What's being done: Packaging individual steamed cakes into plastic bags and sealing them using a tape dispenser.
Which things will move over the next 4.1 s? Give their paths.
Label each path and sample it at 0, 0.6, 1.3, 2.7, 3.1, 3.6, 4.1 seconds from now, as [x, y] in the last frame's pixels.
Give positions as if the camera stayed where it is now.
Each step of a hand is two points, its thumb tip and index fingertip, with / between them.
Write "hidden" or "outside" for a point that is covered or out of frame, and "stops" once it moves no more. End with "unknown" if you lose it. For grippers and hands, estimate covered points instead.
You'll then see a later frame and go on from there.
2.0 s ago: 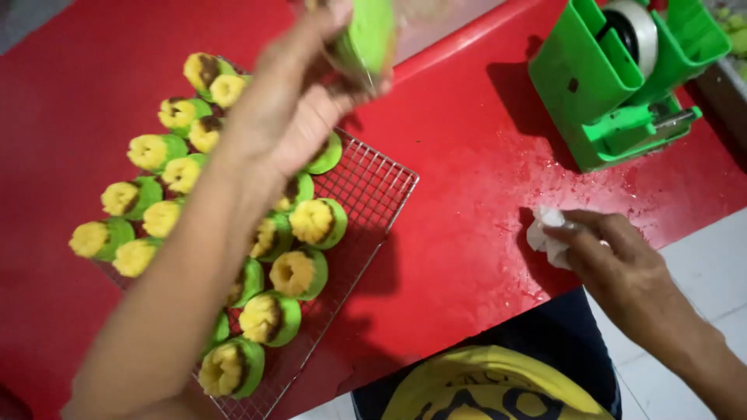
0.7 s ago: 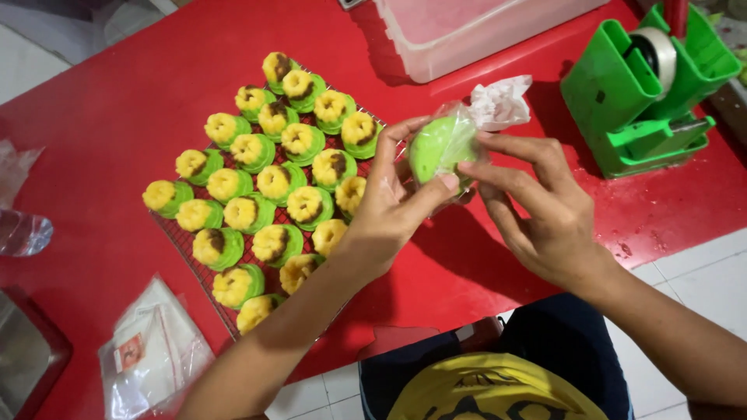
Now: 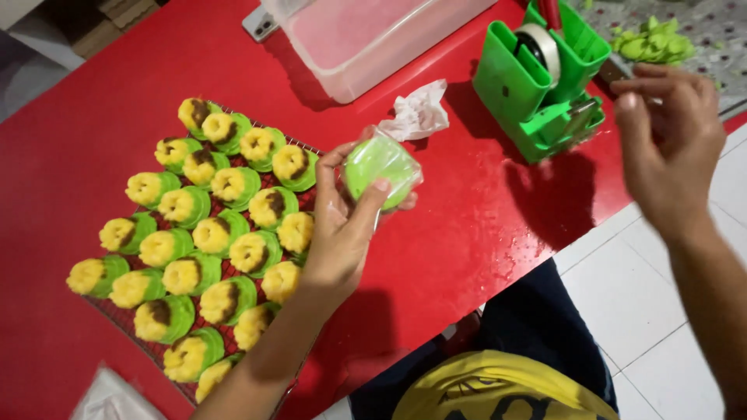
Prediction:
green and yellow cake in a clear bag: [381, 173] [571, 15] [565, 20] [472, 91] [459, 100] [473, 103] [471, 118]
left hand: [383, 180]/[362, 150] [583, 37]/outside [574, 44]/outside [481, 117]/[453, 55] [474, 123]/[439, 66] [466, 117]/[453, 72] [458, 126]/[460, 88]
right hand: [630, 94]/[623, 89] [567, 85]/[570, 104] [589, 122]/[579, 135] [500, 113]/[495, 126] [486, 117]/[484, 143] [508, 138]/[540, 129] [511, 147]/[542, 108]

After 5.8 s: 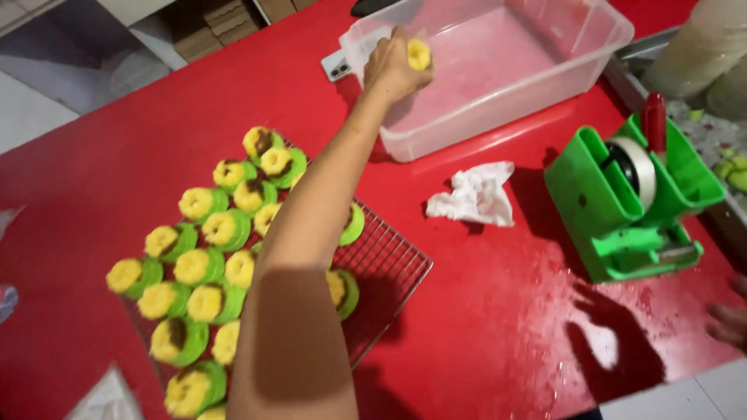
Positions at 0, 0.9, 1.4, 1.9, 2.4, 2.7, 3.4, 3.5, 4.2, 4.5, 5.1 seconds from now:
green and yellow cake in a clear bag: [416, 56] [394, 55] [392, 45] hidden hidden hidden hidden hidden hidden hidden hidden
pack of plastic bags with orange label: [107, 402] [107, 402] [107, 402] [107, 402] [107, 402] [107, 402] outside outside outside outside outside
left hand: [433, 73]/[405, 41] [399, 59]/[373, 38] [401, 62]/[355, 25] [352, 203]/[332, 166] outside outside outside outside outside outside outside

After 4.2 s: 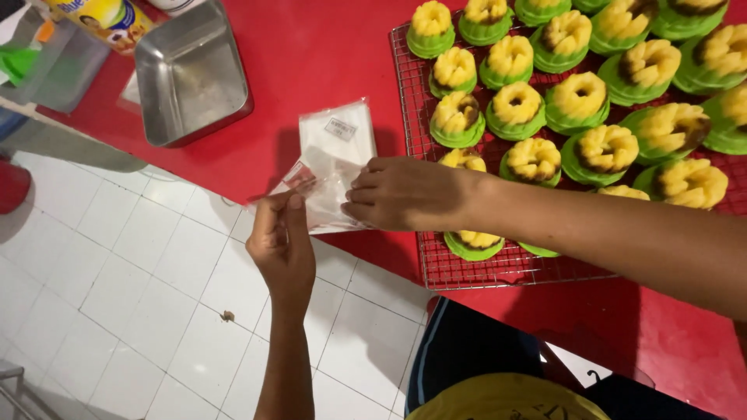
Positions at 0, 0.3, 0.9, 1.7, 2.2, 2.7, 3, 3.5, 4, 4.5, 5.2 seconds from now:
single clear plastic bag: [321, 190] [323, 191] [360, 178] [674, 124] outside outside outside outside outside outside outside
pack of plastic bags with orange label: [321, 196] [325, 190] [326, 177] [338, 181] stops
left hand: [294, 196]/[306, 198] [284, 196]/[299, 204] [366, 197]/[331, 176] [573, 162]/[577, 120] [732, 166]/[692, 180] outside [721, 152]/[711, 137] outside outside [732, 197]/[718, 187] outside
right hand: [357, 217]/[354, 210] [348, 206]/[361, 198] [384, 165]/[384, 164] [720, 117]/[716, 155] outside outside outside outside outside outside outside

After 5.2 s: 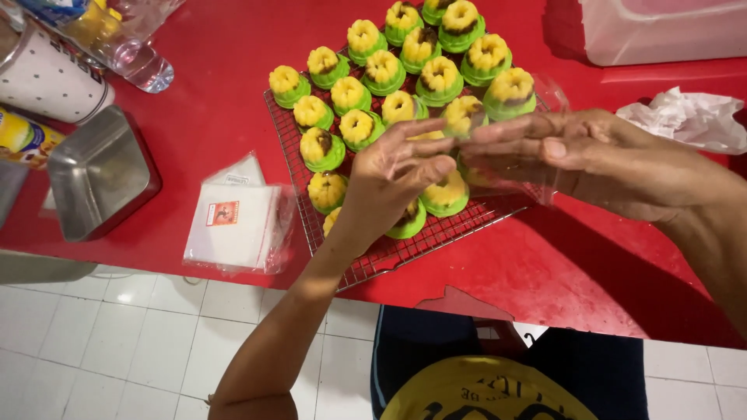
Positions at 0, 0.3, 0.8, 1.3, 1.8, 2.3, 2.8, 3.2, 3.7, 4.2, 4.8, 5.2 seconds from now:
green and yellow steamed cake: [510, 94] [510, 94] [510, 94] [510, 94] [510, 94] [510, 94] [510, 94] [510, 94] [510, 94] [508, 94] [540, 95] [502, 116]
single clear plastic bag: [496, 142] [503, 141] [455, 160] [485, 164] [452, 166] [455, 168] [413, 160] [375, 136] [384, 131] [391, 128] [400, 122] [414, 118]
left hand: [446, 169]/[446, 131] [396, 126]/[427, 103] [397, 151]/[416, 108] [421, 177]/[441, 127] [403, 158]/[400, 134] [393, 149]/[406, 111] [372, 137]/[391, 128] [313, 126]/[336, 121] [320, 125]/[347, 115] [333, 117]/[357, 116] [335, 113]/[357, 111] [362, 122]/[367, 108]
right hand: [542, 155]/[478, 144] [618, 102]/[470, 138] [536, 205]/[485, 156] [551, 181]/[447, 147] [447, 263]/[416, 155] [446, 258]/[410, 165] [442, 252]/[413, 165] [534, 129]/[553, 63] [506, 131]/[528, 63] [500, 127]/[527, 61] [551, 148]/[580, 50] [504, 168]/[563, 72]

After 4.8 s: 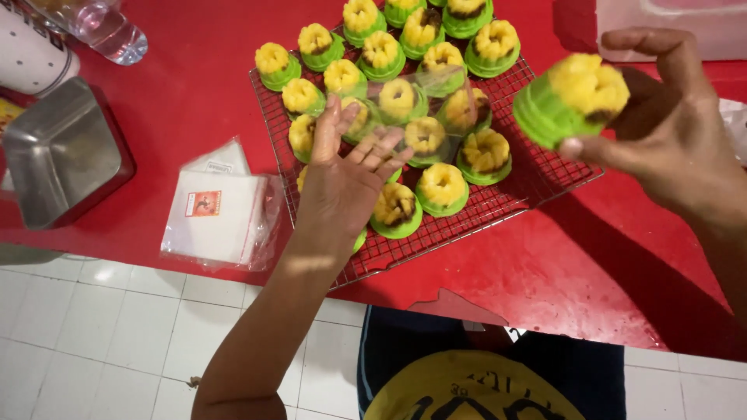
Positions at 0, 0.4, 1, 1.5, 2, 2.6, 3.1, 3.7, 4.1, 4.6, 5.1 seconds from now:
green and yellow steamed cake: [571, 102] [533, 130] [520, 140] [517, 139] [518, 139] [537, 135] [532, 141] [577, 244] [550, 240] [559, 204] [571, 234]
single clear plastic bag: [403, 117] [419, 113] [415, 120] [411, 122] [420, 121] [419, 119] [428, 125] [451, 150] [447, 147] [446, 136] [472, 126]
left hand: [332, 106]/[354, 101] [362, 117]/[365, 98] [341, 114]/[348, 96] [339, 119]/[367, 105] [346, 120]/[373, 112] [338, 114]/[381, 115] [357, 117]/[387, 103] [371, 118]/[396, 99] [369, 115]/[403, 109] [373, 115]/[387, 96] [400, 118]/[372, 108]
right hand: [565, 154]/[607, 48] [516, 175]/[593, 74] [511, 180]/[592, 79] [506, 173]/[597, 85] [507, 159]/[587, 94] [525, 179]/[614, 84] [522, 189]/[592, 88] [625, 274]/[529, 127] [589, 265]/[535, 174] [593, 246]/[573, 120] [592, 275]/[593, 105]

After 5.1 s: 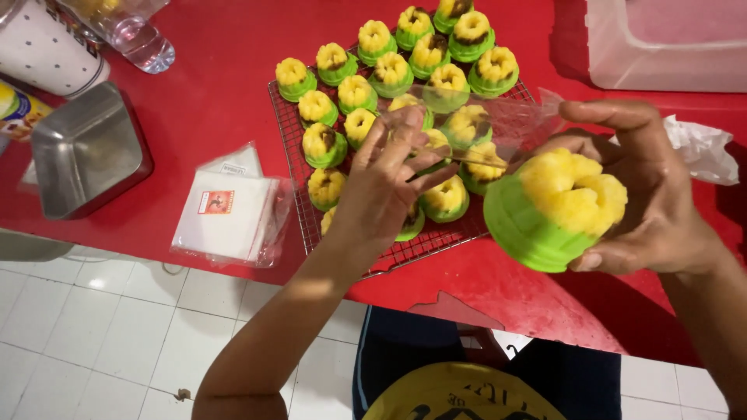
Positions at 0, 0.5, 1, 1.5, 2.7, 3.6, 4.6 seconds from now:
crumpled white tissue: [703, 148] [703, 148] [703, 148] [703, 148] [682, 253] outside outside
green and yellow steamed cake: [554, 210] [535, 222] [572, 145] [532, 134] [541, 144] stops
single clear plastic bag: [473, 131] [482, 137] [411, 115] [422, 130] [483, 154] [501, 179] [503, 183]
left hand: [410, 120]/[382, 117] [427, 112]/[434, 104] [394, 159]/[348, 88] [352, 124]/[377, 124] [432, 130]/[434, 142] [455, 141]/[458, 159] [460, 140]/[474, 157]
right hand: [578, 265]/[578, 114] [564, 274]/[548, 125] [581, 194]/[605, 82] [529, 160]/[559, 98] [573, 306]/[565, 269] [717, 276]/[675, 216] [711, 380]/[689, 336]

